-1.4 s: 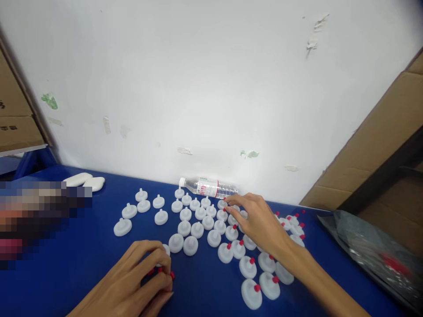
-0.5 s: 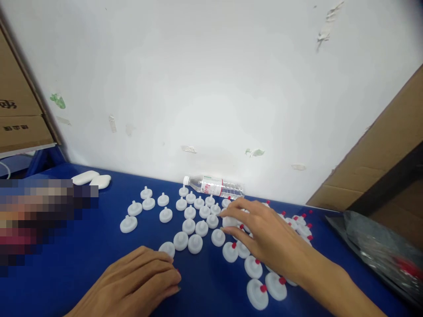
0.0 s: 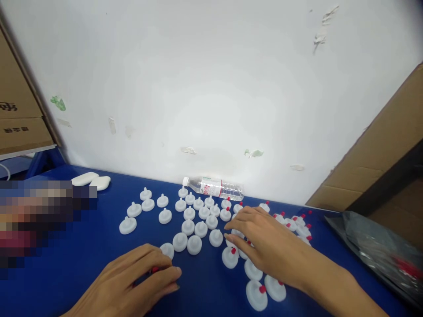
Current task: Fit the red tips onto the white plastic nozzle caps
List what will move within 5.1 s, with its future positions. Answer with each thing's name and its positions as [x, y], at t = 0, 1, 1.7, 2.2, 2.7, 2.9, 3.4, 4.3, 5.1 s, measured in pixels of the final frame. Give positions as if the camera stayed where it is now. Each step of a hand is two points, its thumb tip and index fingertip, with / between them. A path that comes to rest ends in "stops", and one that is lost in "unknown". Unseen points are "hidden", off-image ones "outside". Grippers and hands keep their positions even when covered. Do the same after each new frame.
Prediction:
white plastic nozzle cap: [237, 233] [196, 281] [185, 290] [179, 292] [208, 250] [234, 219] [226, 229] stops
white plastic nozzle cap: [216, 238] [216, 238] [216, 238] [216, 238] [216, 238] [216, 238] [216, 238] [209, 263] [180, 279]
small red tip: hidden hidden [173, 288] [188, 273] [202, 258] [226, 215] hidden hidden [229, 224]
left hand: [169, 277]/[182, 277] [166, 276]/[177, 275] [163, 287]/[173, 295] [155, 294]/[167, 306] [165, 280]/[172, 287] [166, 276]/[178, 274] [168, 272]/[175, 278] [163, 276]/[181, 265] [168, 279]/[175, 285]
right hand: [230, 236]/[231, 241] [199, 265]/[182, 264] [175, 301]/[180, 288] [176, 290]/outside [211, 248]/[204, 249] [225, 218]/[226, 218] [227, 222]/[227, 223] [206, 271]/[200, 267] [190, 284]/[179, 306]

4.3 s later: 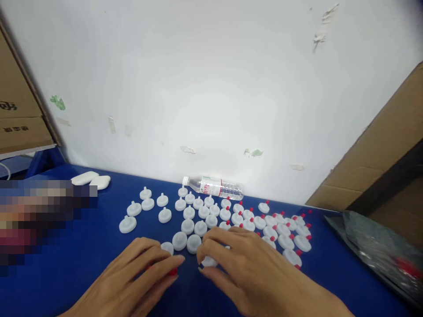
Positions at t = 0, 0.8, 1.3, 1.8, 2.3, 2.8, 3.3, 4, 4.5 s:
white plastic nozzle cap: [209, 261] [179, 275] [173, 303] [195, 259] [215, 244] stops
white plastic nozzle cap: [211, 221] [211, 221] [211, 221] [211, 221] [211, 221] [211, 221] [206, 253] [183, 285] [178, 278]
small red tip: [173, 272] [171, 275] [177, 264] [184, 254] hidden hidden hidden [218, 237] [218, 237]
left hand: [163, 273]/[181, 263] [168, 277]/[175, 282] unknown
right hand: [205, 269]/[200, 265] [189, 281]/[178, 302] [167, 315]/[162, 283] [189, 266]/[183, 268] [219, 249]/[215, 252] [210, 233]/[205, 221] [200, 260]/[190, 255] [179, 278]/[179, 291] [178, 276]/[184, 297]

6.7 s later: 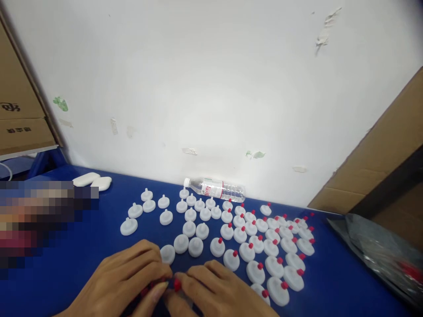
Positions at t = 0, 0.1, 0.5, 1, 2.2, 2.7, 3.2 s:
white plastic nozzle cap: [187, 292] [193, 284] [207, 280] [209, 283] stops
white plastic nozzle cap: [216, 212] [216, 212] [216, 212] [216, 212] [189, 267] [191, 274] [185, 286]
small red tip: [177, 284] [185, 277] [199, 275] [218, 273] stops
right hand: [171, 300]/[172, 295] [174, 298]/[177, 284] [183, 309]/[206, 283] [212, 225]/[211, 209] [199, 264]/[177, 252] [197, 271]/[170, 271] [184, 295]/[180, 287]

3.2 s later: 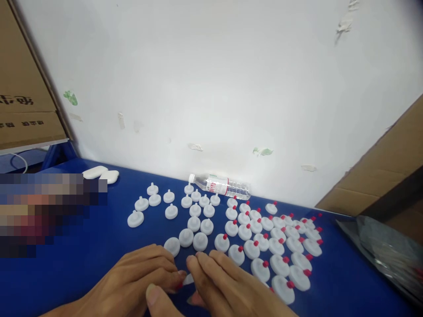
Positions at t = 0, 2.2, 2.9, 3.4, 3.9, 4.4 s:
white plastic nozzle cap: [190, 279] [219, 226] stops
white plastic nozzle cap: [215, 200] [221, 196] [192, 245] [190, 247] [174, 247] hidden
small red tip: [181, 274] [221, 220] stops
left hand: [163, 289]/[181, 286] [158, 255]/[183, 260] [167, 251]/[184, 245] [171, 251]/[186, 247] [163, 242]/[168, 258] [158, 248]/[159, 273]
right hand: [189, 288]/[184, 280] [209, 203]/[213, 195] [201, 260]/[182, 236] [196, 264]/[182, 241] [191, 254]/[182, 265] [193, 263]/[166, 260]

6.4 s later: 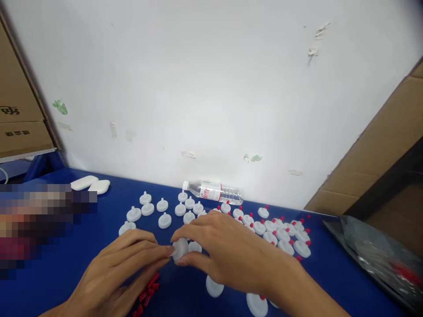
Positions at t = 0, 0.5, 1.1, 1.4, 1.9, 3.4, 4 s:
white plastic nozzle cap: [180, 250] [195, 234] [189, 231] [177, 230] stops
white plastic nozzle cap: [194, 249] [194, 249] [194, 249] [194, 249] [194, 251] [175, 251] [162, 265]
small red tip: hidden hidden hidden hidden hidden [162, 250] [150, 258]
left hand: [162, 264]/[169, 249] [168, 271]/[157, 284] [180, 277]/[167, 279] [172, 268]/[174, 266] [167, 264]/[177, 256] [159, 256]/[167, 256] [141, 266]/[151, 260]
right hand: [179, 265]/[173, 241] [193, 240]/[191, 227] [198, 235]/[190, 231] [196, 237]/[183, 230] [191, 259]/[193, 243] [166, 270]/[173, 256] [155, 275]/[159, 272]

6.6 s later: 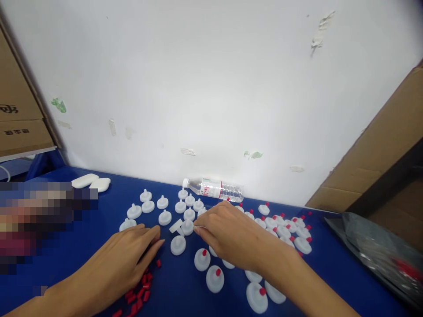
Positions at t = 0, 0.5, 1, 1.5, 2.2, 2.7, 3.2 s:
white plastic nozzle cap: [200, 227] [198, 220] [193, 225] [193, 219] [193, 216] [191, 221] [182, 234]
left hand: [162, 237]/[154, 253] [164, 249]/[165, 251] [164, 245]/[166, 253] [165, 245]/[162, 251] [159, 239]/[158, 248] [158, 238]/[165, 238] [163, 236]/[165, 228]
right hand: [199, 226]/[213, 243] [190, 231]/[196, 222] [190, 233]/[191, 216] [197, 223]/[192, 224] [201, 224]/[183, 209] [204, 229]/[183, 216] [184, 247]/[170, 221]

